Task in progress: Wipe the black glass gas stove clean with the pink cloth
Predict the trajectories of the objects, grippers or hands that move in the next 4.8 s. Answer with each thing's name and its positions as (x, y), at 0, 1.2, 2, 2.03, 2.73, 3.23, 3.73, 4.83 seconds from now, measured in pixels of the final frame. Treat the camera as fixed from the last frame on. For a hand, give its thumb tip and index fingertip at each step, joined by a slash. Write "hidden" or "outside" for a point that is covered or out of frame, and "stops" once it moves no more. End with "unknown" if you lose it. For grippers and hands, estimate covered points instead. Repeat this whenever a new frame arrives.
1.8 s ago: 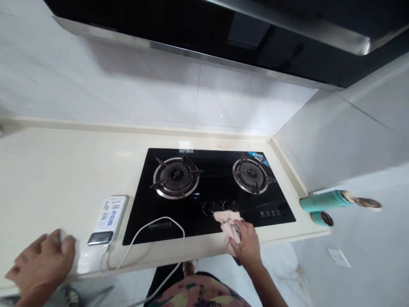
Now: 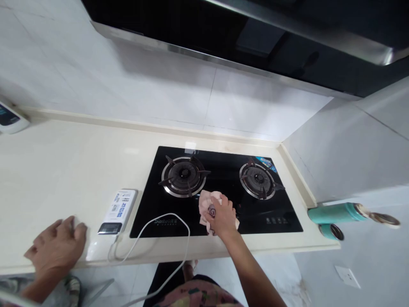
pink cloth: (213, 211) (235, 211) (276, 225) (275, 220) (231, 232) (226, 273) (254, 295) outside
right hand: (208, 212)/(210, 199) (234, 209)/(235, 198) (274, 227)/(278, 218) (274, 222)/(279, 215) (224, 238)/(226, 228) (237, 269)/(234, 257) (281, 302)/(263, 292) (292, 299)/(267, 286)

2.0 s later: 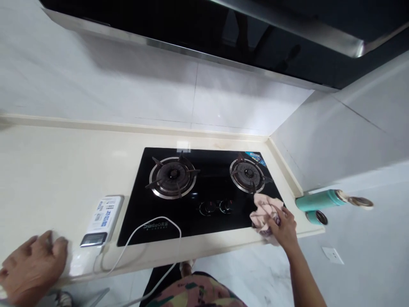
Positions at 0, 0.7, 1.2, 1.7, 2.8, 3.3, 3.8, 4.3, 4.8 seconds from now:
pink cloth: (267, 214) (224, 230) (221, 272) (249, 289) (244, 306) (235, 282) outside outside outside
right hand: (265, 216)/(270, 208) (217, 237)/(219, 226) (230, 267)/(228, 255) (273, 294)/(257, 285) (283, 290)/(260, 280) (251, 284)/(242, 272) outside outside outside/(310, 298)

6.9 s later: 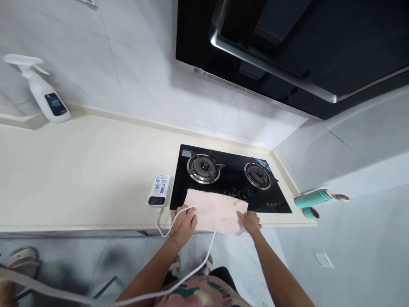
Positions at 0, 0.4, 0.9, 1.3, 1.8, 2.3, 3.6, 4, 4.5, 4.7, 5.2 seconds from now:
pink cloth: (215, 212) (218, 213) (203, 211) (203, 208) (214, 209) (216, 209) (251, 193) (246, 185) (243, 184) (241, 184) (221, 190)
left hand: (193, 215)/(195, 211) (186, 212)/(188, 208) (182, 210)/(184, 206) (185, 210)/(185, 205) (188, 211)/(189, 208) stops
right hand: (239, 211)/(245, 215) (246, 206)/(250, 210) (211, 205)/(210, 202) (194, 211)/(192, 199) (213, 204)/(216, 194) (212, 206)/(215, 194) (243, 184)/(238, 185) (239, 197)/(237, 200) (234, 188)/(229, 179) (226, 182)/(224, 180) (210, 211)/(209, 210)

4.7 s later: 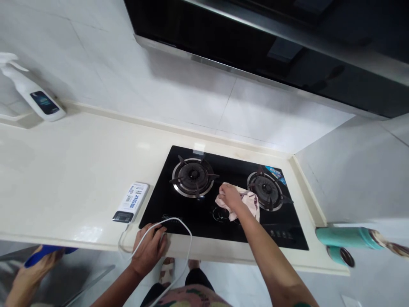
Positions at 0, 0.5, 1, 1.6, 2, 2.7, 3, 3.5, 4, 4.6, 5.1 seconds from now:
pink cloth: (239, 202) (211, 207) (209, 203) (236, 240) (253, 216) (254, 219) (257, 237) (228, 221) (236, 248) (261, 225) (242, 237)
right hand: (220, 196)/(218, 193) (191, 234)/(191, 232) (193, 207)/(202, 192) (236, 241)/(235, 239) (255, 211)/(257, 207) (256, 205)/(259, 206) (263, 219)/(263, 221) (220, 213)/(222, 205) (247, 240)/(242, 237) (252, 219)/(256, 211) (234, 236)/(236, 231)

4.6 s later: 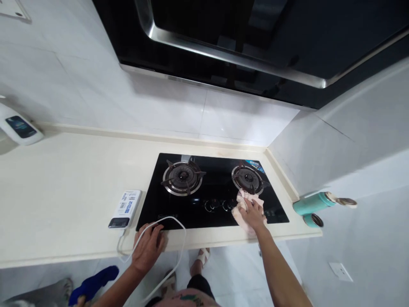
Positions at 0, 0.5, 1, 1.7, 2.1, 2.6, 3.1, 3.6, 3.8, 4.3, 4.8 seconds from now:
pink cloth: (249, 211) (233, 223) (181, 252) (192, 227) (167, 221) (190, 231) (238, 229) (245, 209) (237, 200) (216, 183) (203, 166)
left hand: (160, 234)/(162, 226) (160, 234)/(163, 227) (160, 233)/(162, 226) (159, 233)/(161, 227) (158, 234)/(155, 220) (168, 237)/(170, 223) (167, 230)/(169, 220) (164, 222)/(164, 214) (164, 223)/(163, 215) (163, 224)/(162, 217) (163, 227)/(162, 218)
right hand: (240, 207)/(243, 199) (226, 224)/(228, 220) (184, 237)/(179, 232) (183, 235)/(185, 219) (154, 237)/(150, 221) (175, 243)/(171, 234) (237, 231)/(231, 227) (241, 203)/(237, 198) (232, 194)/(228, 192) (212, 178)/(211, 175) (193, 163)/(191, 162)

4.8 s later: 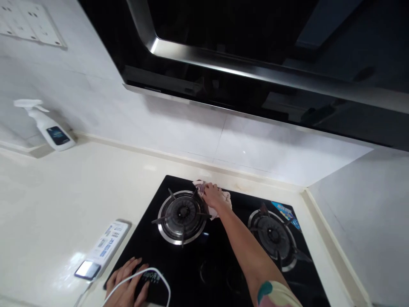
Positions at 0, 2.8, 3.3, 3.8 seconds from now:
pink cloth: (214, 199) (320, 277) (301, 293) outside
left hand: (145, 281)/(148, 266) (146, 273)/(147, 258) (149, 272)/(150, 256) (151, 273)/(152, 256)
right hand: (203, 194)/(201, 190) (319, 274)/(325, 280) (303, 295)/(307, 301) outside

